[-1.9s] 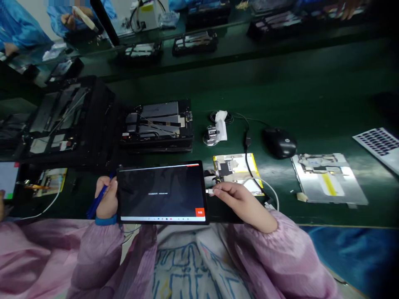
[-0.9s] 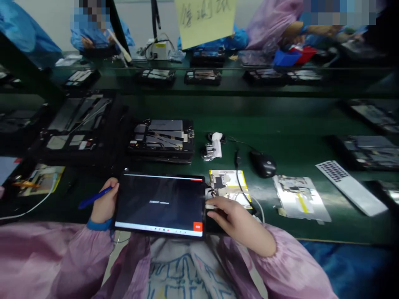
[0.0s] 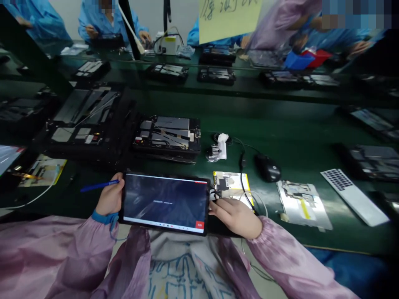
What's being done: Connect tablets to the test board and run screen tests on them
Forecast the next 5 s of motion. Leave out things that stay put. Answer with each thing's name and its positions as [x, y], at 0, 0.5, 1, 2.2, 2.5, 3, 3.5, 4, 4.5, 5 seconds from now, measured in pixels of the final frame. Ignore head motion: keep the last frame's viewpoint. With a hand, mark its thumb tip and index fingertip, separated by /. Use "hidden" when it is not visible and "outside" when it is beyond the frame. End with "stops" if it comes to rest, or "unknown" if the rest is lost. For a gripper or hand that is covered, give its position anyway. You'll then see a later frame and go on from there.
white USB cable: [259, 198] [266, 222] [270, 192] stops
black USB adapter cable: [241, 179] [241, 179] [241, 179] [225, 171] [224, 171] [219, 175] stops
right hand: [211, 211]/[207, 205] [249, 178]/[257, 158] [249, 211]/[257, 215] [216, 203]/[220, 201] [215, 203]/[219, 202] [208, 204]/[214, 200] [206, 204]/[217, 204] [209, 213]/[205, 207] [207, 210]/[206, 207] [207, 209]/[205, 211]

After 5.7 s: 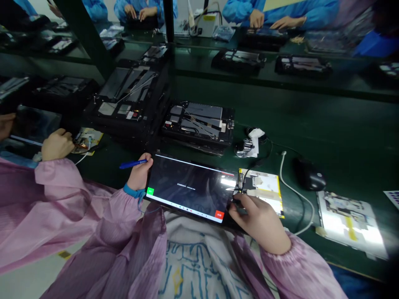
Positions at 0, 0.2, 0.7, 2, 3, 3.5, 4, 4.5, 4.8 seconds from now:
black tablet screen assembly: [190, 187] [191, 188] [186, 183] [188, 179] [193, 181] [186, 179] [191, 183] [189, 186] [188, 185]
blue pen: [133, 164] [131, 160] [130, 153] [129, 155] [132, 156] [126, 156] [135, 161] [134, 166] [136, 165]
black USB adapter cable: [249, 169] [251, 168] [249, 169] [257, 174] [260, 176] [265, 176] [278, 192] stops
left hand: [154, 159]/[148, 161] [154, 158]/[147, 159] [153, 154]/[148, 154] [154, 151]/[147, 154] [154, 153]/[149, 157] [150, 153]/[143, 155] [154, 159]/[147, 161] stops
right hand: [236, 203]/[232, 201] [243, 202]/[242, 199] [246, 195]/[246, 193] [250, 186]/[243, 194] [244, 193]/[239, 187] [264, 187]/[262, 186] [269, 208]/[271, 189] [157, 226]/[152, 208] [196, 213]/[195, 200]

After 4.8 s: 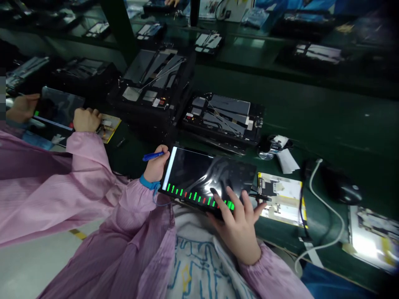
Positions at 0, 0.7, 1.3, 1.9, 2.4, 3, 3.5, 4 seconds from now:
right hand: [212, 211]/[213, 198] [213, 209]/[215, 203] [227, 211]/[267, 194] [235, 209]/[275, 193] [237, 211]/[277, 199] [232, 203]/[265, 184] stops

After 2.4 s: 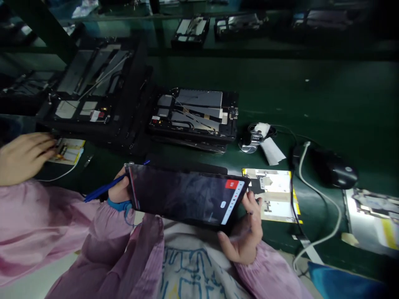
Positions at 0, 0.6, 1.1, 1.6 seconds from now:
right hand: [218, 226]/[254, 214] [212, 217]/[241, 194] [212, 217]/[244, 195] [212, 216]/[245, 196]

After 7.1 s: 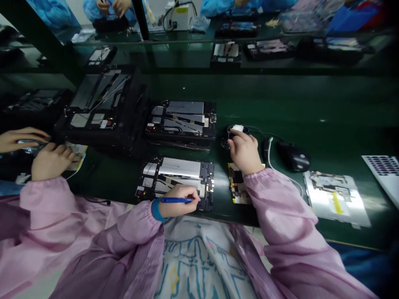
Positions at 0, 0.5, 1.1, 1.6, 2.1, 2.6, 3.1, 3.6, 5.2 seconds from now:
black tablet screen assembly: [176, 181] [176, 181] [174, 187] [242, 110] [211, 86] [176, 84] stops
black tablet screen assembly: [181, 120] [181, 120] [181, 120] [181, 120] [181, 120] [176, 121] [180, 190] [179, 189] [192, 198]
blue pen: [176, 200] [166, 194] [116, 185] [143, 181] [153, 181] [144, 182] [125, 194] [134, 194] hidden
left hand: [196, 201]/[196, 205] [187, 190]/[182, 192] [127, 172]/[130, 171] [154, 170]/[155, 170] [165, 172]/[166, 173] [153, 167]/[157, 170] [137, 180]/[135, 183] [145, 183]/[140, 184] unknown
right hand: [228, 142]/[226, 146] [199, 195]/[197, 194] [199, 193]/[208, 174] [283, 118]/[295, 98] [224, 87]/[230, 83] [199, 100]/[209, 97] [212, 173]/[215, 164] [196, 188]/[196, 179] [255, 166]/[213, 177]

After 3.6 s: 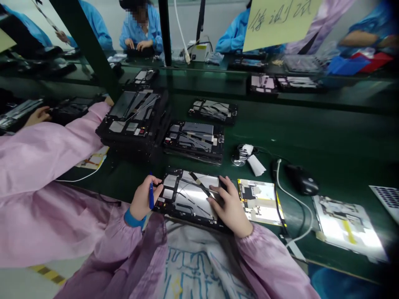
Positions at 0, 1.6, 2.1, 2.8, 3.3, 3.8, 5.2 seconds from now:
black tablet screen assembly: [192, 196] [209, 204] [201, 194] [204, 198] stops
blue pen: [152, 194] hidden [148, 192] [192, 188] [254, 187] [255, 174] [248, 190]
right hand: [210, 197]/[210, 188] [272, 178]/[230, 186] [243, 201]/[230, 191] [270, 190]/[262, 190] [274, 196]/[272, 192] [247, 212]/[251, 194] [249, 208]/[255, 190]

